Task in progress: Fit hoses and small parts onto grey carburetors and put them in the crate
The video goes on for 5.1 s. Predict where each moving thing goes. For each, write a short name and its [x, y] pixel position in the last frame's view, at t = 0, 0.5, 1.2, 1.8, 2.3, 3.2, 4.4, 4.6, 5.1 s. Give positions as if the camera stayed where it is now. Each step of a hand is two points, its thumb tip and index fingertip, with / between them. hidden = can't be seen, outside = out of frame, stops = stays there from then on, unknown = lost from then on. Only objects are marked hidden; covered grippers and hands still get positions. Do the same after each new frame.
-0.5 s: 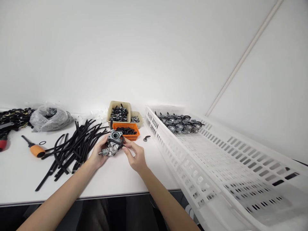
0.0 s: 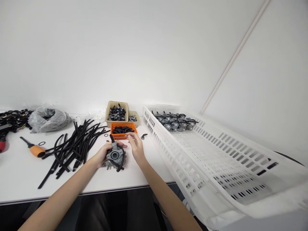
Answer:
left hand: [118, 145]/[122, 143] [121, 144]/[123, 146] [119, 145]/[120, 147] [120, 146]/[122, 150] stops
right hand: [129, 135]/[126, 135] [118, 134]/[114, 133] [121, 138]/[117, 139] [123, 140]/[119, 139] [122, 137]/[117, 139] [117, 135]/[116, 141] [119, 135]/[114, 135] [122, 138]/[115, 135] [122, 138]/[116, 135]

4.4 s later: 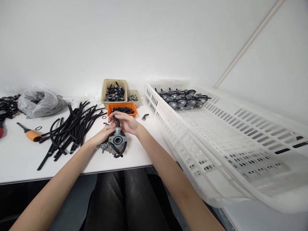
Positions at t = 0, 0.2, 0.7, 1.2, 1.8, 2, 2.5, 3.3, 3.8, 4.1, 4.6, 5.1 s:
right hand: [115, 116]/[110, 117] [120, 120]/[111, 117] [120, 120]/[112, 117] [120, 119]/[114, 117] [118, 120]/[121, 116] [118, 120]/[122, 117] [117, 120]/[122, 116] [118, 114]/[109, 114] [120, 116]/[108, 115] [117, 121]/[106, 116] [117, 119]/[106, 116] [118, 116]/[107, 114]

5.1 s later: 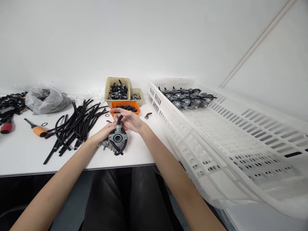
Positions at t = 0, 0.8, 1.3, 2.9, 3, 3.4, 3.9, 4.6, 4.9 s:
right hand: [121, 114]/[111, 111] [119, 110]/[119, 115] [119, 114]/[114, 114] [125, 117]/[114, 115] [123, 118]/[113, 114] [120, 119]/[114, 117] [118, 118]/[121, 120] [118, 115]/[119, 117] [120, 115]/[119, 117]

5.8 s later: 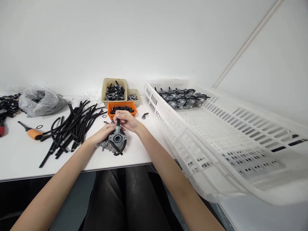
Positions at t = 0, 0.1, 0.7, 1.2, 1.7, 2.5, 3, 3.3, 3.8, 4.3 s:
right hand: [115, 114]/[119, 118] [114, 114]/[119, 117] [113, 114]/[112, 115] [116, 116]/[116, 114] [121, 108]/[126, 114] [115, 114]/[118, 116] [115, 112]/[118, 116] [116, 112]/[117, 116] [119, 115]/[115, 117] [114, 113]/[117, 116]

